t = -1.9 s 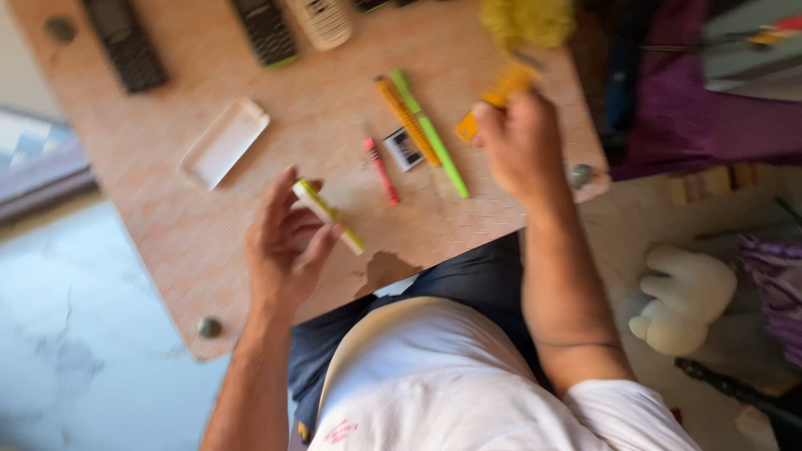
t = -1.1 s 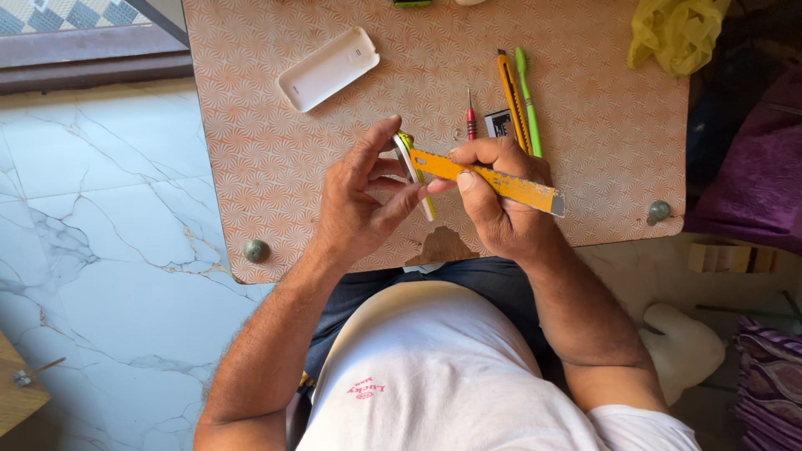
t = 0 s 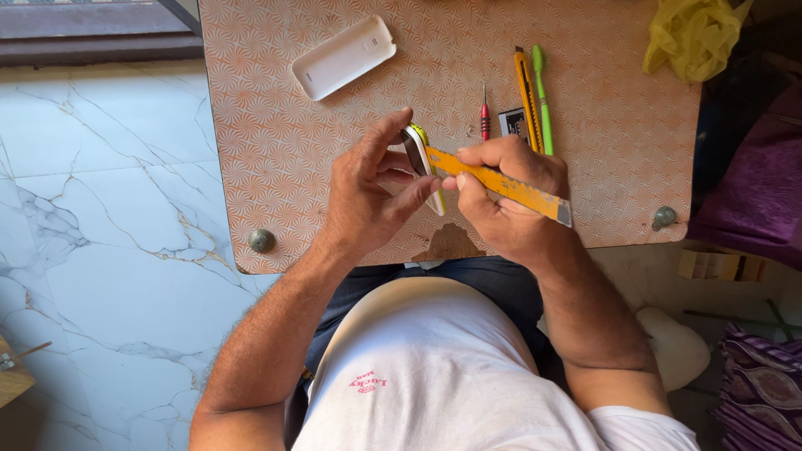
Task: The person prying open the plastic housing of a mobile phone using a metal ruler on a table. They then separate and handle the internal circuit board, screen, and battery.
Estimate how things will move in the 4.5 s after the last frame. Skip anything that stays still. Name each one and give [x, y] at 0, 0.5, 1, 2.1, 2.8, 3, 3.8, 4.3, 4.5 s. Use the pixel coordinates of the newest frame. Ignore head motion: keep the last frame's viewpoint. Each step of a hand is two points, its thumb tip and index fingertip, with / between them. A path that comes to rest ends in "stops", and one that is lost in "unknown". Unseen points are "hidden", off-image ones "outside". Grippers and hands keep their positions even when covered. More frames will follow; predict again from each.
yellow metal ruler blade: [499, 184] [495, 194] [481, 191] [485, 191] [481, 196] [479, 199] [496, 173] [489, 157] [488, 163]
left hand: [437, 183]/[406, 110] [426, 163]/[408, 120] [410, 150]/[404, 131] [407, 146]/[403, 131] [409, 145]/[403, 133] [410, 147]/[404, 131] stops
right hand: [463, 169]/[469, 156] [458, 178]/[458, 158] [447, 178]/[444, 162] [449, 184]/[447, 168] [443, 184]/[438, 170] [444, 186]/[438, 177] [453, 172]/[453, 161] [438, 177]/[443, 157] [438, 177]/[439, 162]

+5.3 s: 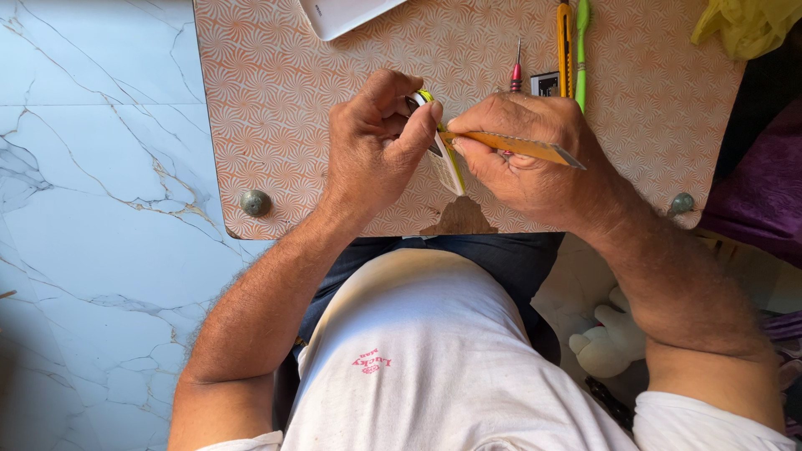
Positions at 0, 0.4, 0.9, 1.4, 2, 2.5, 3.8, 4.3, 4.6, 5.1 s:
yellow metal ruler blade: [511, 145] [512, 148] [512, 152] [508, 164] [526, 134] [532, 156] [526, 178] [539, 183] [535, 200] [529, 235]
right hand: [458, 144]/[461, 127] [461, 145]/[462, 130] [459, 148]/[461, 132] [463, 151]/[458, 133] [467, 145]/[470, 128] [478, 167]/[480, 152] [477, 182]/[479, 170] [485, 186]/[490, 171] [489, 194]/[495, 181] [483, 206]/[491, 194]

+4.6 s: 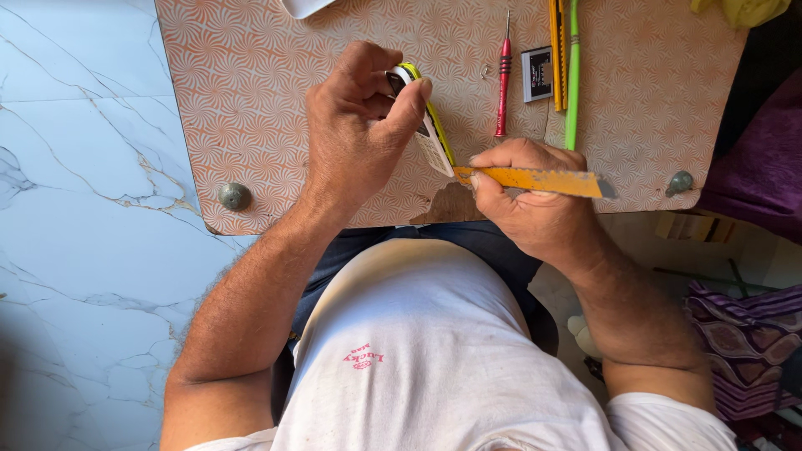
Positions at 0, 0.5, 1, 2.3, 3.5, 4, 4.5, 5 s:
white and lime-green mobile phone: [427, 121] [429, 122] [427, 123] [430, 99] [425, 97] [436, 113] [453, 126] [458, 127]
yellow metal ruler blade: [526, 179] [520, 217] [514, 236] [566, 246] [526, 247] [632, 216] [590, 193] [578, 188]
left hand: [425, 86]/[406, 71] [424, 86]/[404, 71] [423, 93]/[406, 58] [398, 50]/[415, 49] [393, 49]/[404, 52] [445, 141]/[410, 40] [447, 154]/[465, 100] [457, 155]/[464, 90]
right hand: [478, 175]/[483, 160] [472, 187]/[479, 175] [462, 197]/[466, 187] [501, 191]/[514, 181] [480, 188]/[484, 192] [546, 176]/[565, 164] [508, 166]/[524, 144] [503, 162]/[516, 146]

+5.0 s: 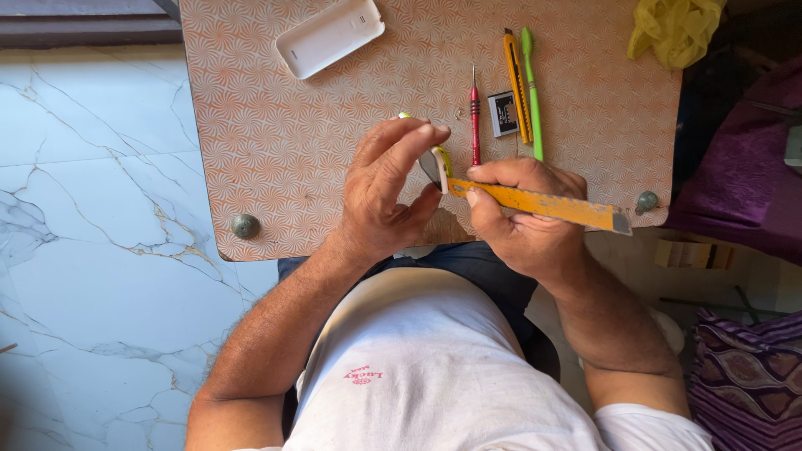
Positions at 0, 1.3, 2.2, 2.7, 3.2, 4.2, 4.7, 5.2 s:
white and lime-green mobile phone: [434, 160] [394, 147] [432, 154] [419, 172] stops
yellow metal ruler blade: [538, 204] hidden [450, 164] [556, 127] [537, 122] [512, 128] [516, 119] [512, 126]
left hand: [438, 184]/[432, 130] [358, 111]/[382, 98] [432, 189]/[423, 124] [416, 190]/[419, 140] [422, 185]/[404, 139] [432, 180]/[406, 127] [437, 184]/[407, 133] [438, 186]/[408, 135]
right hand: [474, 187]/[482, 172] [432, 191]/[415, 155] [423, 194]/[430, 128] [526, 156]/[495, 156] [460, 138]/[472, 130] [434, 160]/[438, 140] [439, 158]/[447, 139] [441, 162]/[446, 135]

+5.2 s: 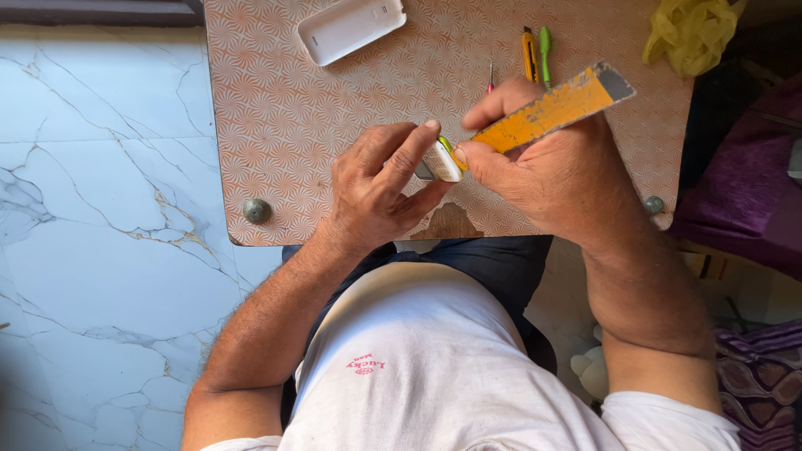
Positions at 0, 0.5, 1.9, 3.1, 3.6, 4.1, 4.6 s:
yellow metal ruler blade: [541, 118] [554, 127] [536, 124] [531, 155] [583, 136] [556, 162] [548, 172]
left hand: [456, 178]/[435, 123] [450, 178]/[433, 123] [453, 177]/[436, 126] [439, 173]/[433, 124] [450, 173]/[430, 123] [453, 174]/[427, 114] [458, 177]/[426, 116]
right hand: [466, 151]/[475, 124] [474, 160]/[487, 139] [458, 153]/[475, 135] [455, 169]/[466, 152] [492, 161]/[506, 146] [475, 148]/[496, 140] [468, 155]/[492, 145]

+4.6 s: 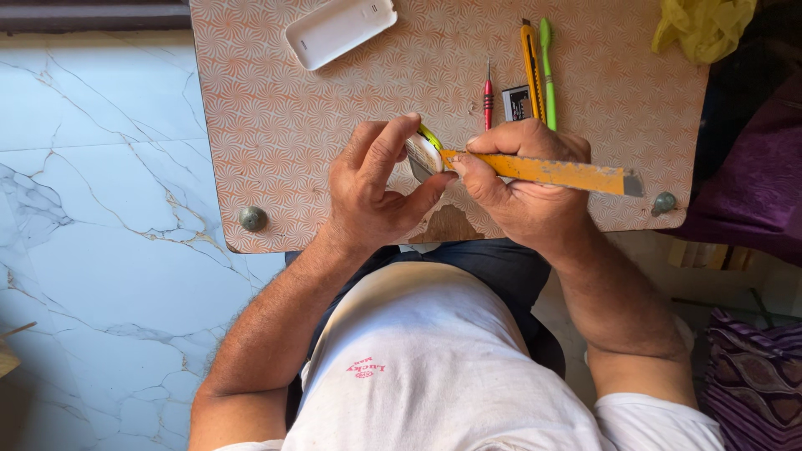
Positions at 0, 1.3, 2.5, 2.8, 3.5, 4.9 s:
white and lime-green mobile phone: [425, 152] [435, 168] stops
yellow metal ruler blade: [541, 172] [508, 153] [513, 150] [513, 164] [517, 177] [509, 196]
left hand: [452, 176]/[415, 116] [424, 141]/[410, 120] [419, 122]/[410, 126] stops
right hand: [459, 156]/[482, 144] [438, 150]/[455, 138] [448, 157]/[463, 145] [456, 174]/[470, 161] [461, 177]/[476, 167] [455, 189]/[467, 178]

